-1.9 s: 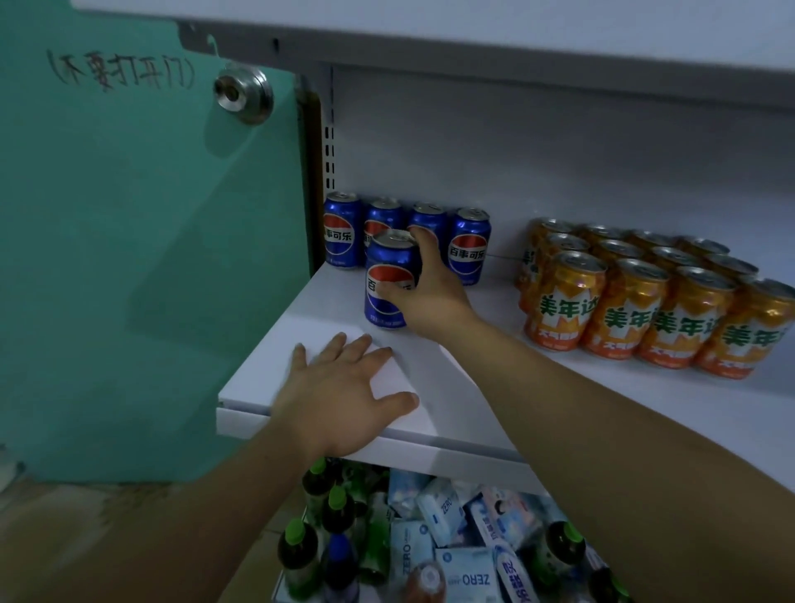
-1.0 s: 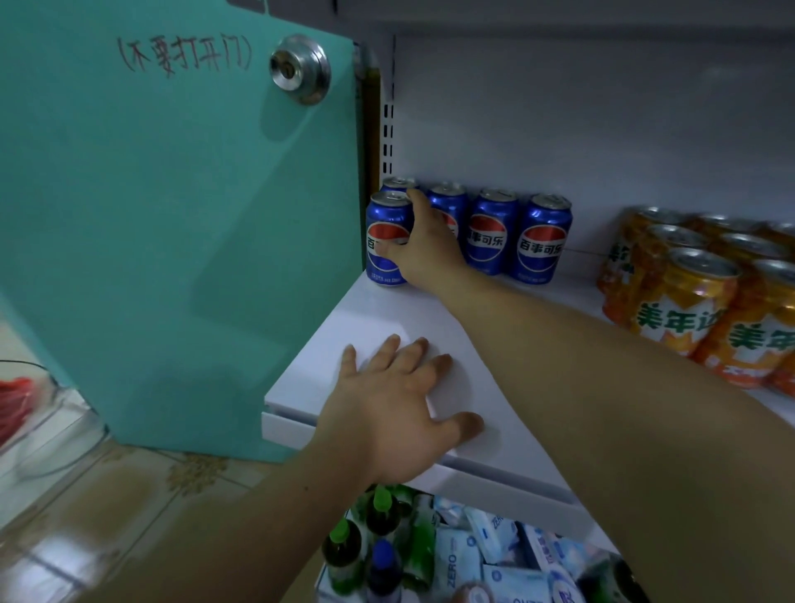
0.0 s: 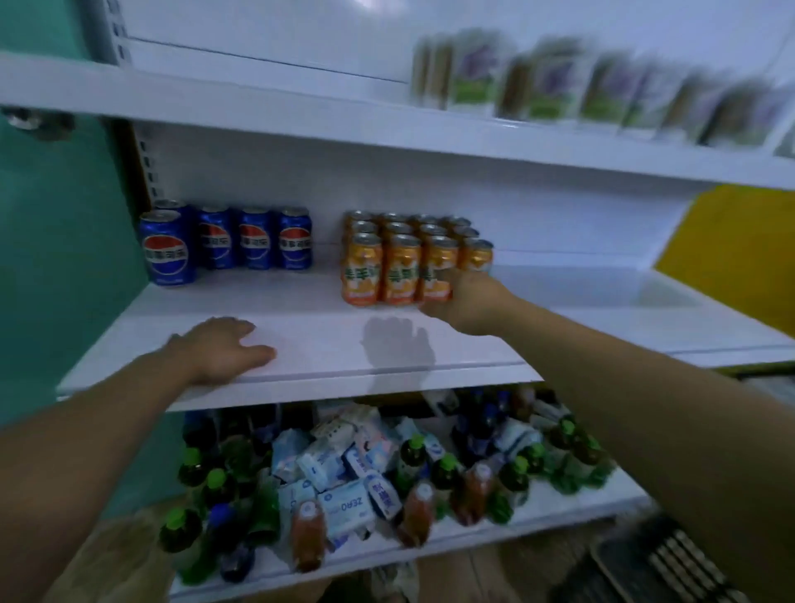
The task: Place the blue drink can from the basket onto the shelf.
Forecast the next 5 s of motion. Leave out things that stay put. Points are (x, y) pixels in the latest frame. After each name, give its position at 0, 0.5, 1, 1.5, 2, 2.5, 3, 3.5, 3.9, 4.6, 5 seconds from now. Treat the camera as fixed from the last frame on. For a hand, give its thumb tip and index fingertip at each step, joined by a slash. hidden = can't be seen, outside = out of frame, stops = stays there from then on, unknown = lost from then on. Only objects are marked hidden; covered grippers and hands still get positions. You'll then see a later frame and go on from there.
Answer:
orange Mirinda can: hidden outside outside outside outside outside outside (734, 585) (768, 493) (673, 359) (498, 330)
left hand: (288, 349)/(254, 322) (743, 539)/(709, 464) outside outside/(767, 560) (664, 548)/(662, 507) (649, 545)/(653, 501) (649, 543)/(654, 501) (714, 544)/(687, 520) (766, 477)/(768, 458) (716, 408)/(671, 341) (434, 360)/(405, 326)
right hand: (417, 302)/(421, 281) outside outside outside outside outside outside (749, 586)/(783, 585) outside (675, 331)/(690, 303) (492, 317)/(515, 279)

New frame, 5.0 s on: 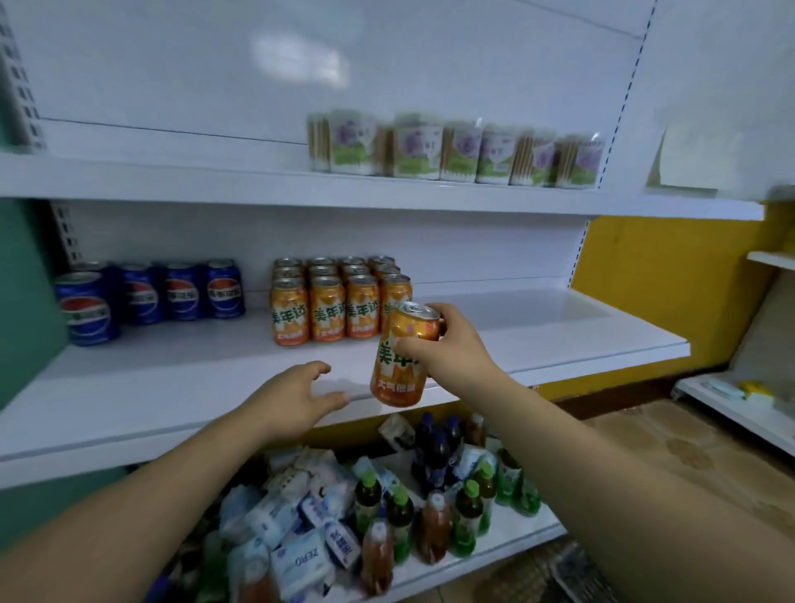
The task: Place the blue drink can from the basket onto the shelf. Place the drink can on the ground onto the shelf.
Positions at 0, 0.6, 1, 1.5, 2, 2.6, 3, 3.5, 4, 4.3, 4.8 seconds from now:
orange Mirinda can: (404, 354) (319, 350) (296, 335) (293, 329) stops
orange Mirinda can: outside outside outside outside outside outside outside outside outside outside (549, 477)
left hand: (352, 388)/(329, 361) (259, 396)/(242, 366) (260, 396)/(243, 365) (260, 396)/(243, 364) (259, 395)/(241, 367) outside/(471, 533) outside outside outside outside (558, 538)/(535, 471)
right hand: (392, 342)/(415, 307) (303, 343)/(329, 306) (285, 339)/(307, 300) (285, 335)/(308, 298) (354, 344)/(380, 318) (558, 526)/(582, 491) outside outside outside outside/(580, 591) (564, 456)/(573, 439)

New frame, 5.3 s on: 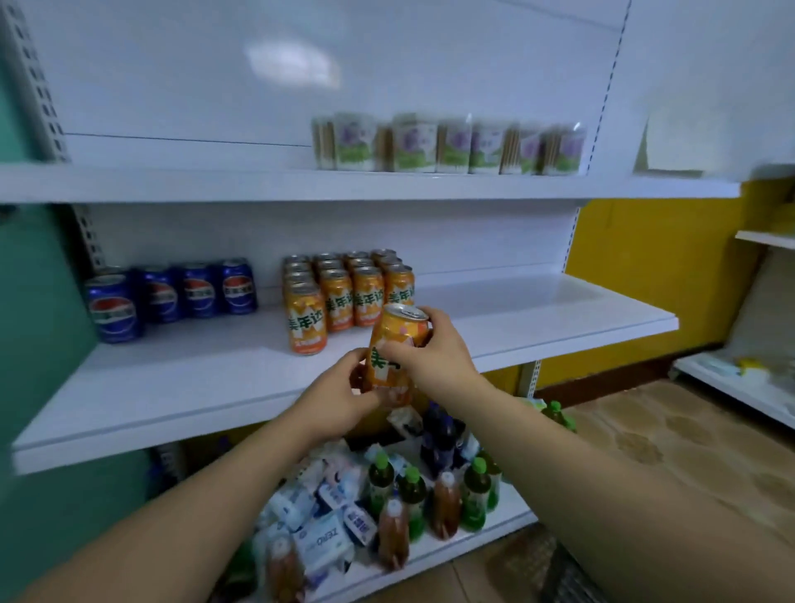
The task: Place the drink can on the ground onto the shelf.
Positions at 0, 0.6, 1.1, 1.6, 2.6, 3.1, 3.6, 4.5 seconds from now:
orange Mirinda can: (396, 353) (351, 333) (345, 316) (346, 312) hidden hidden hidden (348, 312)
blue Pepsi can: outside outside outside outside outside outside outside (322, 356)
left hand: (401, 390)/(388, 355) (306, 376)/(284, 353) (305, 376)/(284, 353) (304, 375)/(283, 354) outside outside outside (334, 398)/(316, 350)
right hand: (378, 340)/(408, 308) (333, 329)/(359, 296) (334, 315)/(360, 283) (345, 324)/(368, 298) outside outside outside/(541, 588) (315, 329)/(319, 310)

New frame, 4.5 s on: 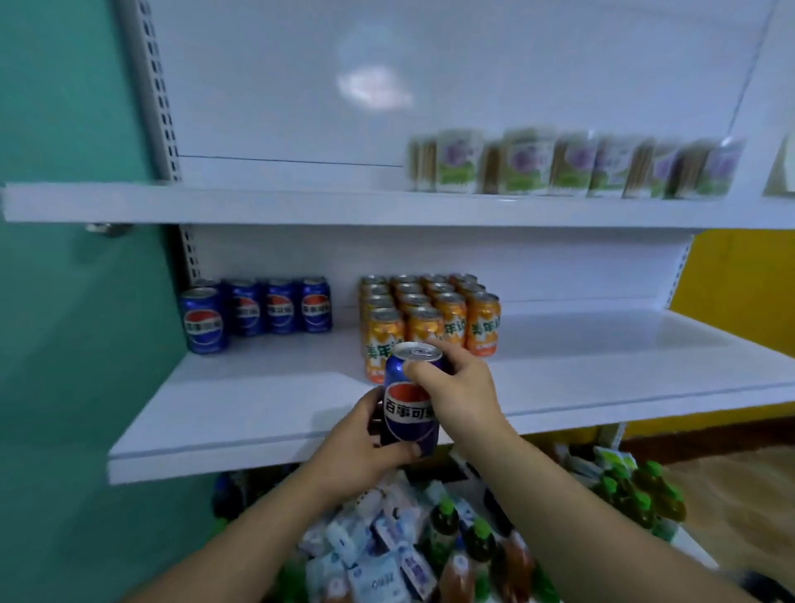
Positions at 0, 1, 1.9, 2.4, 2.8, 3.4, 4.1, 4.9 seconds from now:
blue Pepsi can: (411, 398) (283, 352) (246, 322) stops
left hand: (421, 447)/(402, 388) (265, 409)/(250, 381) (264, 411)/(249, 379) (266, 409)/(251, 380) (355, 439)/(341, 406) outside outside outside
right hand: (405, 366)/(410, 345) (273, 336)/(293, 312) (231, 323)/(258, 292) (244, 337)/(274, 308) (416, 406)/(437, 367) outside outside outside

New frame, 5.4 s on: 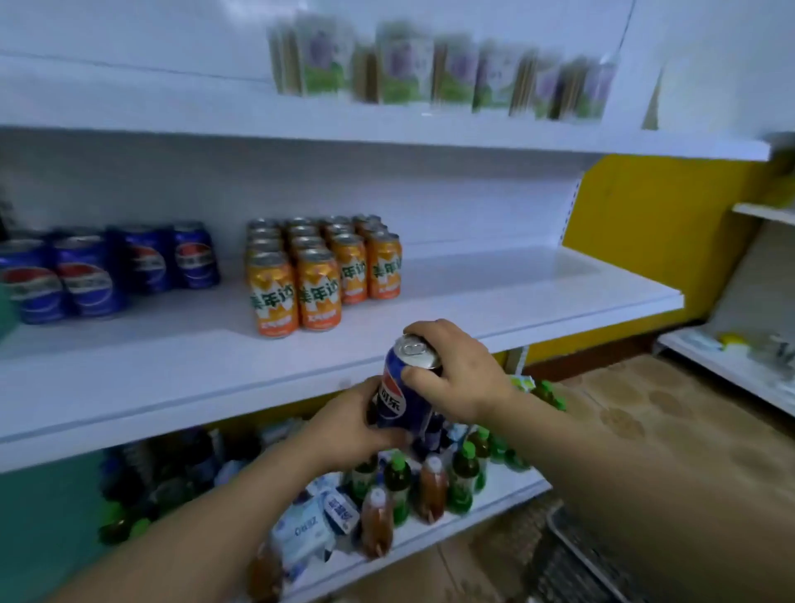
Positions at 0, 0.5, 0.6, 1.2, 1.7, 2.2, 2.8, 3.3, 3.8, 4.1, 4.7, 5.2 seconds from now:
blue Pepsi can: (407, 384) (160, 334) (138, 336) (126, 336) (147, 291) (147, 274) stops
orange Mirinda can: outside outside outside outside outside outside outside outside outside outside outside (519, 492)
left hand: (420, 439)/(415, 383) (169, 375)/(167, 329) (142, 371)/(142, 336) (110, 393)/(94, 357) (110, 392)/(96, 358) (101, 393)/(94, 357) (178, 411)/(159, 372) outside/(503, 552) outside/(504, 602) outside outside/(495, 602) (534, 532)/(512, 494)
right hand: (402, 364)/(401, 327) (120, 296)/(135, 251) (101, 301)/(109, 255) (94, 341)/(122, 272) (135, 298)/(155, 241) (140, 279)/(156, 230) (245, 345)/(271, 289) (557, 536)/(578, 496) outside/(552, 594) outside/(534, 591) (526, 602)/(540, 571) (518, 486)/(530, 440)

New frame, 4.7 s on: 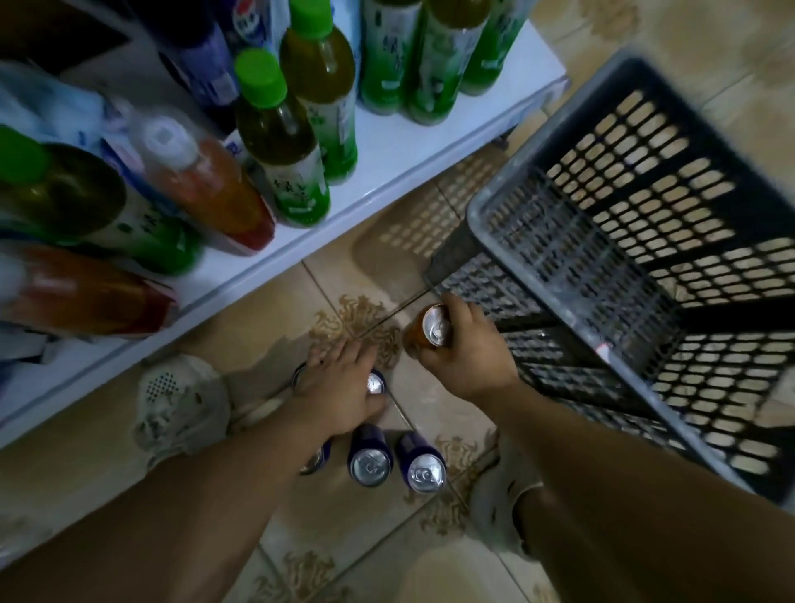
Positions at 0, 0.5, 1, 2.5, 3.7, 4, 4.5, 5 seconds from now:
orange Mirinda can: (429, 329) (351, 251) hidden hidden hidden hidden hidden hidden
left hand: (388, 388)/(376, 335) (398, 503)/(334, 250) unknown

